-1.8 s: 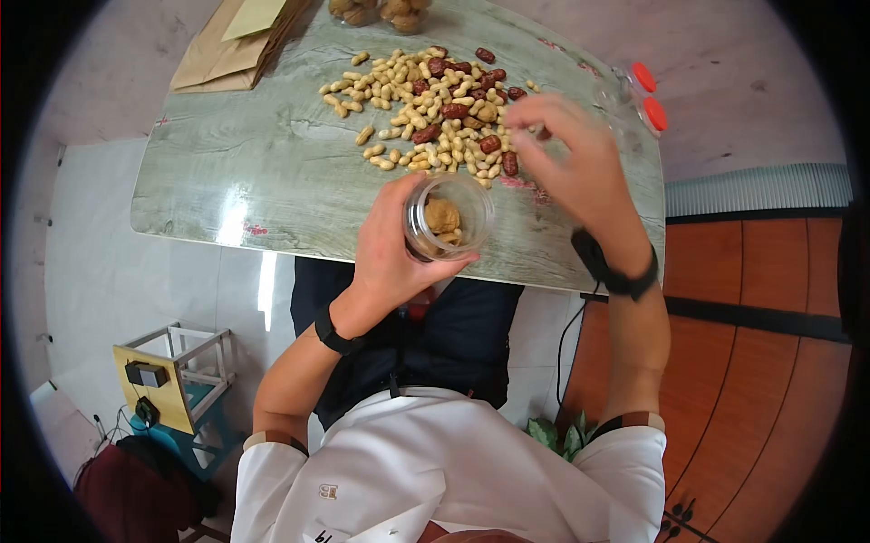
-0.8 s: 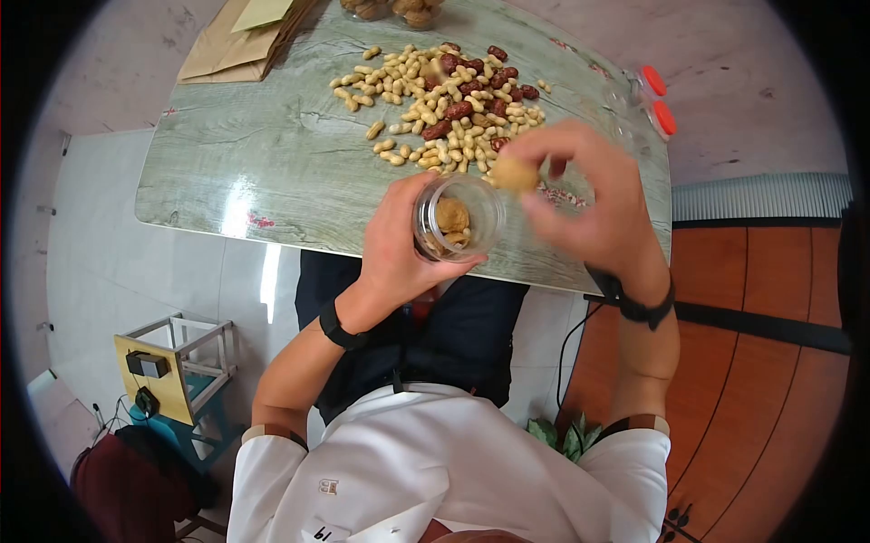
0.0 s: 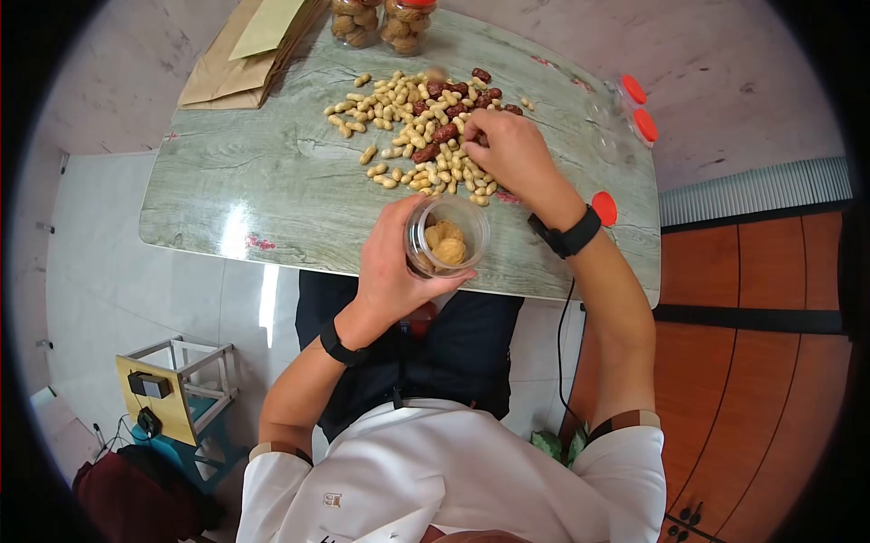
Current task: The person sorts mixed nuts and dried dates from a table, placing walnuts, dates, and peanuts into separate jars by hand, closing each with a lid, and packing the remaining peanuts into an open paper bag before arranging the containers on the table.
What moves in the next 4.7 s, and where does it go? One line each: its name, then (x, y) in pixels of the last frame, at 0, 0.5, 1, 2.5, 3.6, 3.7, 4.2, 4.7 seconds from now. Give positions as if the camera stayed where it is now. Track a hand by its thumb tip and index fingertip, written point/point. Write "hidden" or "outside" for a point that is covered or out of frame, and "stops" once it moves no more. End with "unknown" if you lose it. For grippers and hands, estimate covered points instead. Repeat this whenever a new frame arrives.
walnut: (468, 140) (467, 140) (489, 144) (448, 249) hidden hidden hidden hidden
walnut: hidden hidden hidden hidden (444, 237) (457, 247) stops
right hand: (465, 145)/(472, 136) (466, 140)/(477, 127) (492, 148)/(497, 129) (456, 110)/(453, 75) (470, 243)/(473, 203) (472, 199)/(473, 165) (416, 101)/(410, 90) (426, 103)/(419, 87)

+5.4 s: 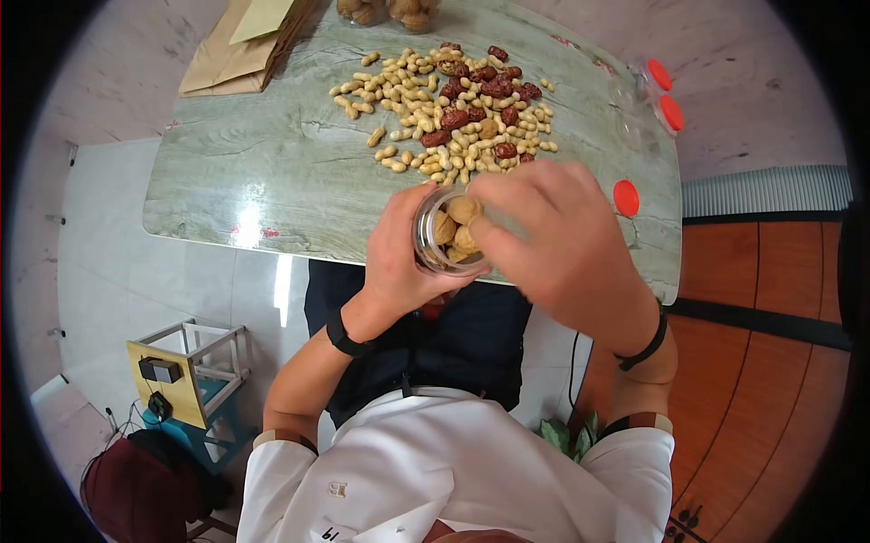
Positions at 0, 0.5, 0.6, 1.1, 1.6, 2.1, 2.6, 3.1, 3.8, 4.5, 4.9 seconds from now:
cracked walnut piece: (446, 58) (446, 58) (446, 58) (448, 56) (462, 258) (456, 250) stops
cracked walnut piece: hidden hidden hidden hidden hidden hidden (498, 103) (508, 92) (482, 143) (447, 212) (447, 211)
right hand: (502, 253)/(493, 232) (473, 71)/(469, 56) (456, 63)/(457, 44) (440, 70)/(449, 47) (484, 277)/(488, 256) (517, 135)/(526, 126) (505, 110)/(500, 96) (507, 104)/(511, 89) (469, 236)/(472, 223) (490, 134)/(489, 118) (491, 137)/(491, 119)

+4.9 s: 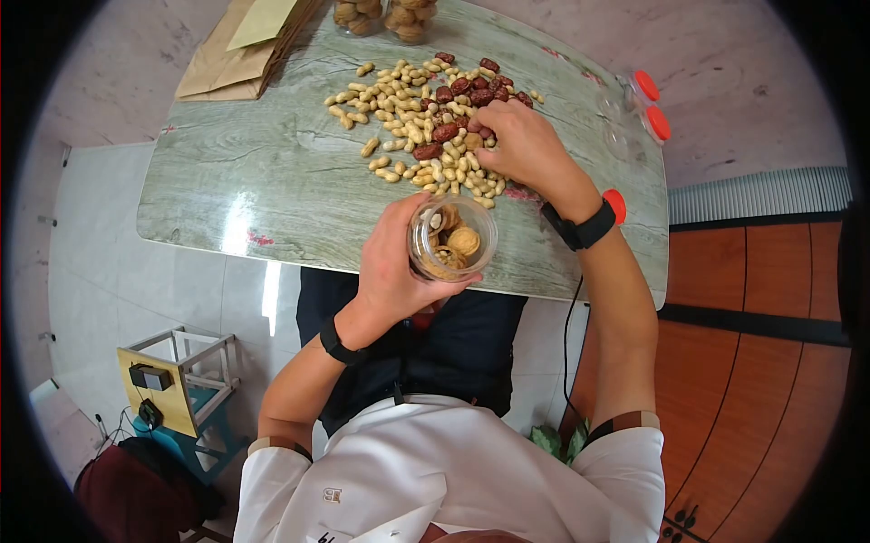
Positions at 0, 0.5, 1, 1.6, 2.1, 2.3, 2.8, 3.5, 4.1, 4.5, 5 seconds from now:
clear plastic jar: (451, 238) (452, 237) (439, 239) (450, 245) (451, 243) (451, 243) (453, 242) (453, 246) (455, 248) (463, 238) (480, 225)
cracked walnut piece: (439, 220) (439, 220) (433, 222) (436, 243) (438, 242) (439, 241) (441, 239) (441, 243) (442, 245) (451, 234) (474, 218)
walnut: (473, 141) (491, 122) (449, 247) (449, 269) (452, 269) (453, 268) (457, 265) (455, 270) (457, 271) (463, 259) hidden
walnut: hidden hidden hidden hidden hidden (503, 130) (507, 152) (469, 241) (471, 242) (480, 234) (499, 224)
right hand: (482, 148)/(482, 131) (497, 139)/(498, 117) (490, 261)/(464, 228) (519, 133)/(508, 116) (504, 132)/(496, 114) (502, 132)/(494, 112) (512, 160)/(515, 127) (523, 106)/(524, 93) (460, 133)/(453, 123) (522, 192)/(529, 171) (516, 168)/(519, 143)

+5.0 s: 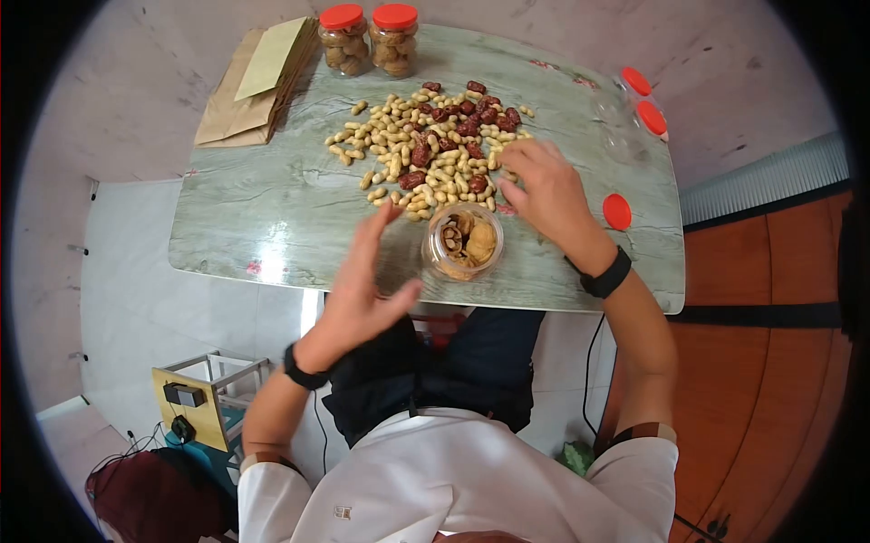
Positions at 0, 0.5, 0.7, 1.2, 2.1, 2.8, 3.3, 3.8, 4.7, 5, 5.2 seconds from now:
red jar lid: (617, 212) (617, 212) (617, 212) (617, 212) (617, 212) (617, 212) (612, 212) (514, 237) (457, 245) (459, 240) (457, 250)
left hand: (416, 283)/(390, 195) (411, 210)/(426, 156) (398, 210)/(408, 151) (372, 199)/(366, 118) (346, 224)/(338, 171) (381, 240)/(386, 203) (457, 297)/(413, 185) (484, 280)/(446, 198) stops
right hand: (504, 186)/(502, 160) (468, 183)/(460, 145) (478, 182)/(476, 147) (488, 127)/(509, 102) (509, 238)/(507, 207) (520, 253)/(512, 229) (606, 225)/(613, 192) (507, 274)/(528, 235) (485, 270)/(445, 226) (475, 268)/(445, 211) (475, 266)/(428, 220)

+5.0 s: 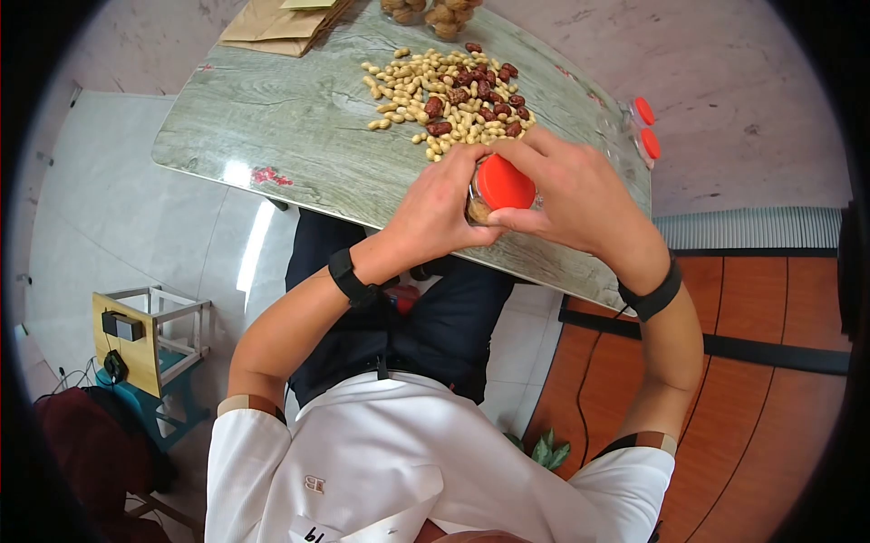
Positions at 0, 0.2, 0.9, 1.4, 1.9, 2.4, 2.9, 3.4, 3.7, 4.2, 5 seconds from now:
clear plastic jar: (485, 198) (488, 202) (483, 199) (487, 200) (483, 199) (482, 199) (485, 200) (487, 200) (484, 199) (485, 195) (533, 30)
red jar lid: (506, 182) (509, 187) (505, 181) (507, 185) (505, 180) (503, 181) (503, 182) (504, 188) (504, 180) (507, 181) (555, 7)
left hand: (501, 224)/(492, 150) (503, 224)/(492, 151) (500, 225)/(489, 148) (498, 225)/(492, 151) (499, 228)/(488, 148) (498, 227)/(490, 149) (499, 227)/(492, 149) (500, 225)/(497, 151) (500, 226)/(492, 152) (501, 232)/(489, 151) (458, 193)/(438, 84)
right hand: (509, 212)/(498, 154) (514, 209)/(490, 154) (509, 211)/(508, 153) (522, 207)/(487, 155) (506, 209)/(510, 149) (499, 204)/(509, 149) (494, 202)/(511, 144) (519, 209)/(505, 158) (507, 218)/(519, 153) (510, 216)/(508, 132) (516, 37)/(552, 9)

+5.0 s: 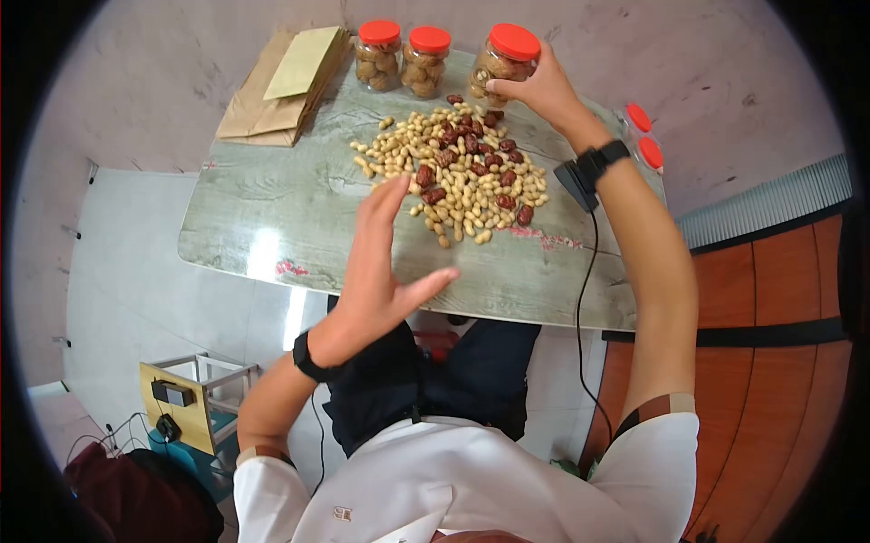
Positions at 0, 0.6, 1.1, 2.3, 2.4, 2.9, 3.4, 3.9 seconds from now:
clear plastic jar: (500, 72) (474, 80) stops
red jar lid: (515, 41) (484, 53) stops
clear plastic jar: (635, 160) (635, 160) (635, 160) (640, 172) (640, 192) (485, 294) (462, 284) (452, 246)
red jar lid: (650, 152) (650, 152) (650, 152) (656, 156) (657, 173) (546, 310) (582, 318) (633, 235)
left hand: (449, 270)/(405, 175) (393, 268)/(369, 213) (391, 262)/(374, 214) (398, 266)/(382, 225) (443, 295)/(420, 237) (487, 308)/(491, 254) (473, 314)/(458, 246) (475, 288)/(441, 213)
right hand: (485, 85)/(515, 42) (459, 90)/(492, 56) (487, 102)/(524, 58) (636, 156)/(668, 150) (632, 178)/(664, 163) (512, 328)/(551, 276) (561, 324)/(573, 304) (626, 240)/(641, 230)

